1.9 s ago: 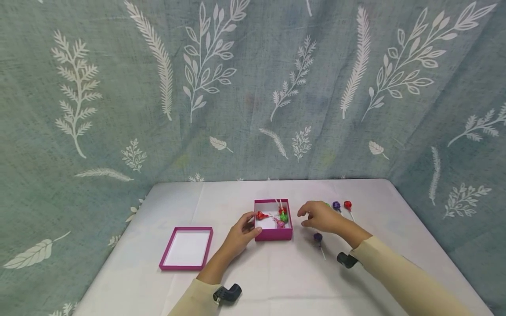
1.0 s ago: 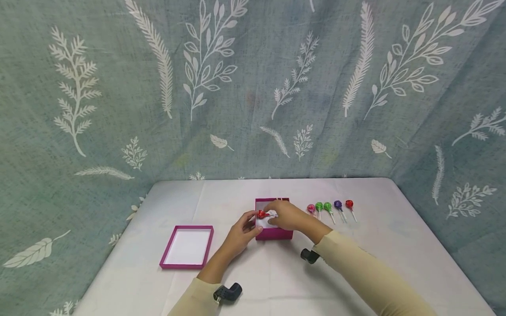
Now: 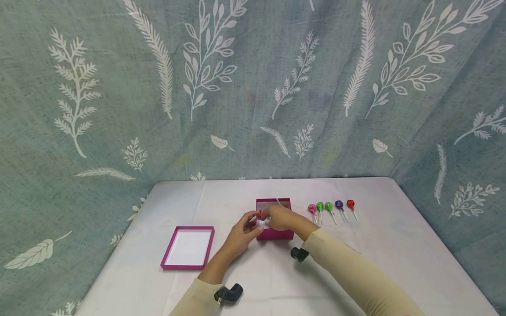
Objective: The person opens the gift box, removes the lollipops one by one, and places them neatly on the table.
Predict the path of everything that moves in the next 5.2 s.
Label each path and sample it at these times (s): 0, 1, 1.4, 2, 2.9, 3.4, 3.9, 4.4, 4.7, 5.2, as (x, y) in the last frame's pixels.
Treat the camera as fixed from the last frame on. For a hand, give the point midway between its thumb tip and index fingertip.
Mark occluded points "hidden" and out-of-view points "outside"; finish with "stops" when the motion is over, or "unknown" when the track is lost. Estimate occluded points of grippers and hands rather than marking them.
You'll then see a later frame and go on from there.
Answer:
pink lollipop: hidden hidden (267, 221) (269, 216) (272, 208) (280, 202) (294, 203) (308, 213) (315, 217) (324, 224)
right hand: (255, 223) (256, 223) (256, 216) (256, 220) (259, 208) (268, 202) (282, 202) (295, 212) (302, 215) (312, 222)

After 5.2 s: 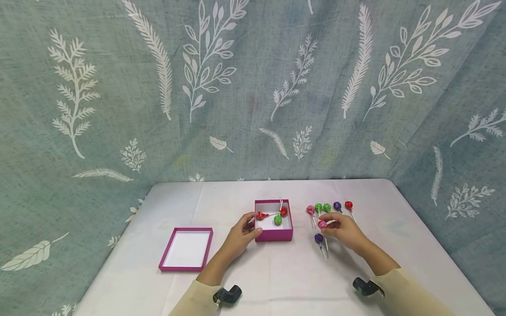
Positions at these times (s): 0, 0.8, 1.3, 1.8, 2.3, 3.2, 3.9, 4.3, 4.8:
pink lollipop: (323, 226) (330, 233) (331, 236) (330, 237) stops
right hand: (311, 224) (318, 232) (319, 235) (319, 236) (315, 232) (288, 216) (268, 215) (263, 218) (260, 221)

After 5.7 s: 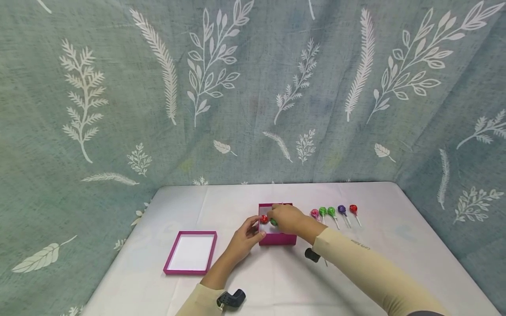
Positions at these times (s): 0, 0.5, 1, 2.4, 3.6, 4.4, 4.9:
green lollipop: (274, 221) (273, 218) (275, 214) (295, 214) (322, 225) (338, 233) (341, 236)
right hand: (263, 223) (262, 220) (261, 215) (280, 214) (308, 226) (323, 232) (328, 235)

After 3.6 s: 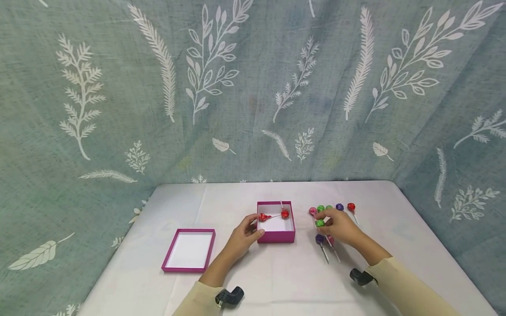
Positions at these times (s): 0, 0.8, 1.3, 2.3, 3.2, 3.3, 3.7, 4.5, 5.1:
green lollipop: (320, 224) (336, 231) (339, 234) (343, 238) stops
right hand: (306, 224) (321, 230) (326, 234) (330, 237) (322, 226) (318, 225) (301, 221) (267, 212) (262, 213)

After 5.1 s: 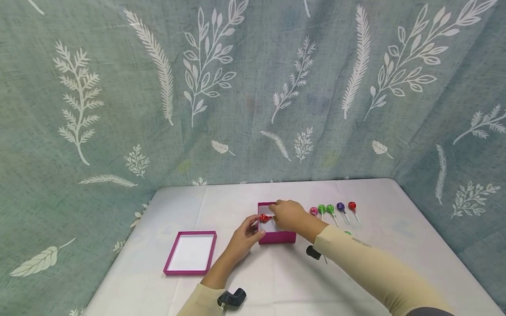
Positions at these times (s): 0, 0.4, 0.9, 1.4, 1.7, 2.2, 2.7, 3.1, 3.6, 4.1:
red lollipop: hidden hidden hidden (276, 228) (270, 227) (267, 227) (268, 227) (269, 222) (271, 217) (279, 209)
right hand: (263, 214) (264, 217) (266, 217) (265, 224) (267, 226) (259, 224) (257, 229) (260, 227) (262, 219) (268, 212)

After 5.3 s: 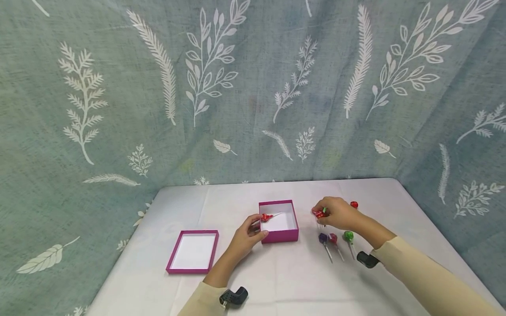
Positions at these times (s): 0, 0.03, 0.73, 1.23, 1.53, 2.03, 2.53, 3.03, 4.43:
red lollipop: (319, 215) (321, 215) (341, 216) (352, 222) (357, 226) (361, 230) (361, 233) stops
right hand: (305, 217) (306, 217) (327, 216) (340, 221) (344, 225) (348, 229) (348, 233) (346, 232) (330, 219)

